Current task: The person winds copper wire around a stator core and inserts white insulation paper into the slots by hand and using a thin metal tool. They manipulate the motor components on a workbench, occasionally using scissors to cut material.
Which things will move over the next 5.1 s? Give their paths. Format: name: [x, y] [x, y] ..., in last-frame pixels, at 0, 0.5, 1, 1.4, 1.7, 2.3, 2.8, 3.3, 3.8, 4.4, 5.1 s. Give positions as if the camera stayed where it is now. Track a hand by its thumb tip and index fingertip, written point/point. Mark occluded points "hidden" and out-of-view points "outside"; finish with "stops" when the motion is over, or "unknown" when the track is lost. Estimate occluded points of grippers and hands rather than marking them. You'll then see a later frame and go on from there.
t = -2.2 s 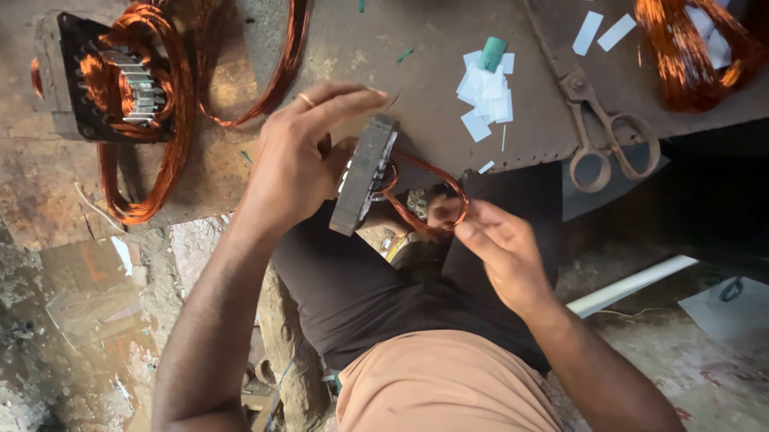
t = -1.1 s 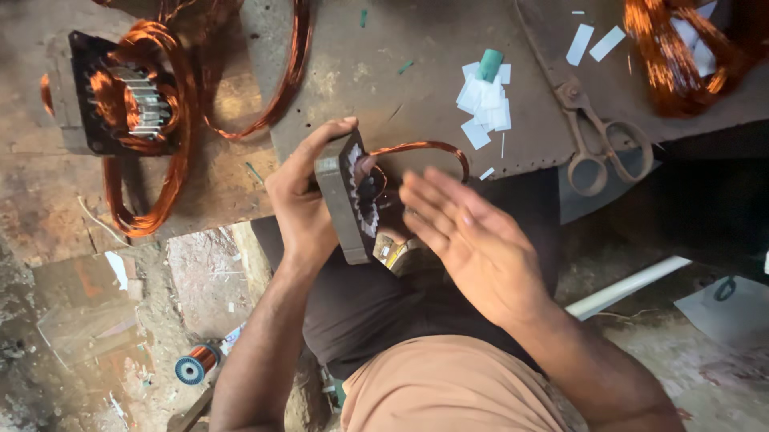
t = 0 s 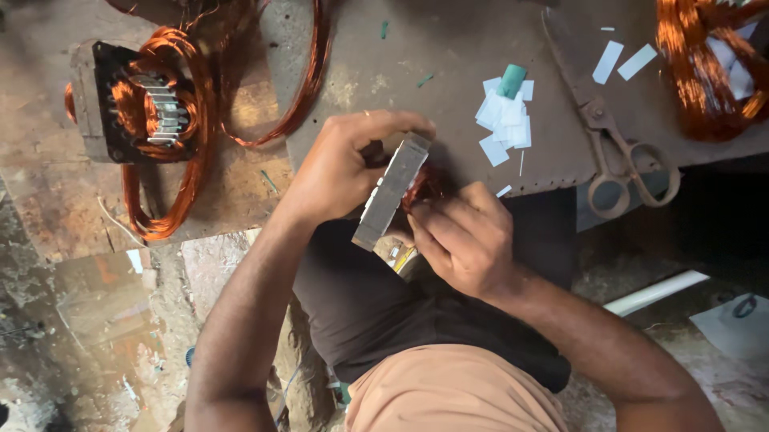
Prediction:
small copper wire coil: [418, 190] [396, 184] [398, 176] [399, 177] [386, 168] [380, 169] [378, 170] [376, 171] stops
left hand: [410, 170]/[426, 114] [367, 184]/[349, 176] [382, 197]/[388, 178] [379, 199]/[389, 184] [373, 197]/[381, 186] [372, 202]/[375, 189] [368, 205]/[377, 192] [367, 201]/[373, 188] [364, 200]/[365, 188] [362, 204]/[362, 191] [369, 207]/[364, 189]
right hand: [411, 217]/[417, 207] [407, 227]/[408, 214] [397, 221]/[396, 203] [400, 220]/[403, 207] [400, 218]/[403, 204] [398, 223]/[405, 213] [399, 221]/[402, 208] [397, 221]/[400, 204] stops

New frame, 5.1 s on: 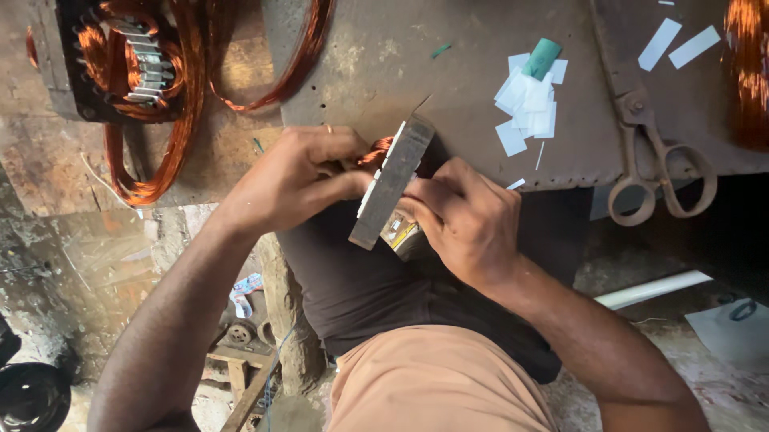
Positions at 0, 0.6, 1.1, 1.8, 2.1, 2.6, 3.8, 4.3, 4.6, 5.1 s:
grey stator core: [392, 184] [393, 180] [401, 183] [409, 194] stops
small copper wire coil: [377, 152] [383, 150] [389, 154] [411, 175] stops
white insulation paper piece: [511, 138] [511, 138] [511, 138] [502, 162] [480, 253] [523, 239] [554, 218] [535, 208] [535, 207] [532, 201]
large rusty scissors: [636, 120] [636, 120] [636, 120] [636, 120] [636, 120] [645, 127] [555, 226] [535, 245] [523, 253] [544, 238]
left hand: [372, 186]/[368, 165] [381, 177]/[407, 123] [383, 171]/[412, 126] [358, 164]/[343, 104] [446, 292]/[434, 261] [516, 244]/[524, 226] [545, 225]/[543, 208] [531, 215]/[543, 191] [529, 213]/[540, 187] [530, 212]/[541, 179]
right hand: [396, 203]/[408, 190] [413, 208]/[408, 191] [412, 213]/[407, 199] [505, 194]/[513, 166] [494, 255]/[503, 238] [638, 206]/[660, 175] [508, 272]/[519, 269] [485, 300]/[499, 280] [476, 303]/[495, 280] [491, 294]/[508, 276]

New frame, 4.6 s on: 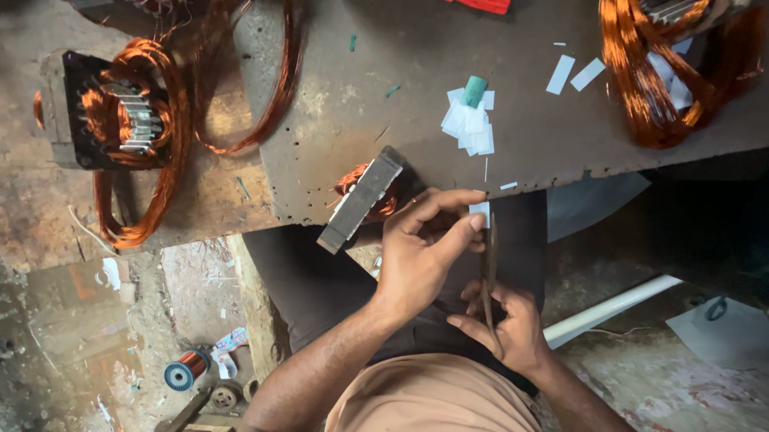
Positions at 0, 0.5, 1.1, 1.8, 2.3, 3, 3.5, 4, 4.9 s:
small copper wire coil: [364, 191] [364, 191] [364, 191] [364, 191] [364, 191] [364, 191] [357, 178] [361, 174] [362, 171]
white insulation paper piece: [479, 215] [475, 209] [474, 213] [477, 232] [459, 264] [390, 218] hidden hidden hidden
large rusty scissors: [488, 266] [504, 251] [485, 270] [562, 176] [551, 144] stops
left hand: [476, 221]/[482, 199] [476, 219]/[481, 192] [475, 221]/[480, 204] [479, 245]/[487, 227] [451, 272]/[453, 258] [275, 194]/[276, 188] [361, 195]/[365, 171] [356, 189]/[360, 168] [361, 185]/[363, 162]
right hand: [454, 320]/[468, 297] [466, 310]/[480, 292] [452, 313]/[468, 292] [534, 240]/[555, 195] [459, 274]/[469, 257] [402, 227]/[404, 216] [379, 224]/[383, 211] stops

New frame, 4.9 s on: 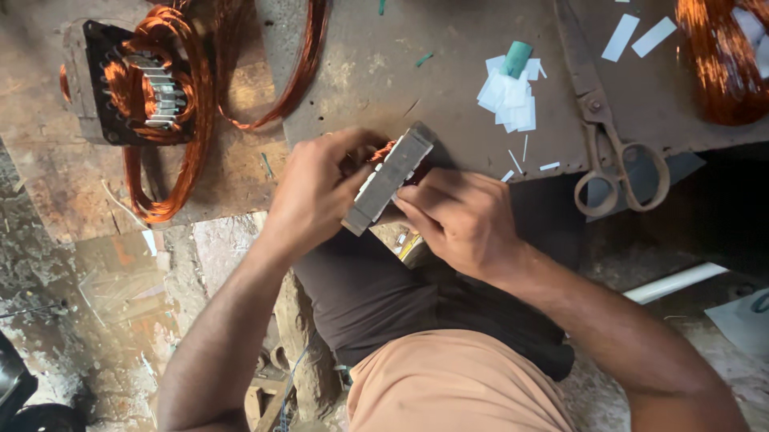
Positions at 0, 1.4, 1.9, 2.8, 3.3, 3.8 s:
small copper wire coil: [382, 154] [379, 158] [379, 160] [400, 168] [399, 169] [402, 174]
left hand: [382, 167]/[383, 142] [376, 177]/[381, 145] [383, 179]/[382, 142] [347, 176]/[367, 98] [356, 175]/[365, 91] [346, 183]/[362, 88]
right hand: [399, 203]/[406, 196] [401, 211]/[399, 198] [423, 203]/[415, 184] [404, 170]/[412, 141] [414, 178]/[410, 157] [394, 167]/[399, 135]

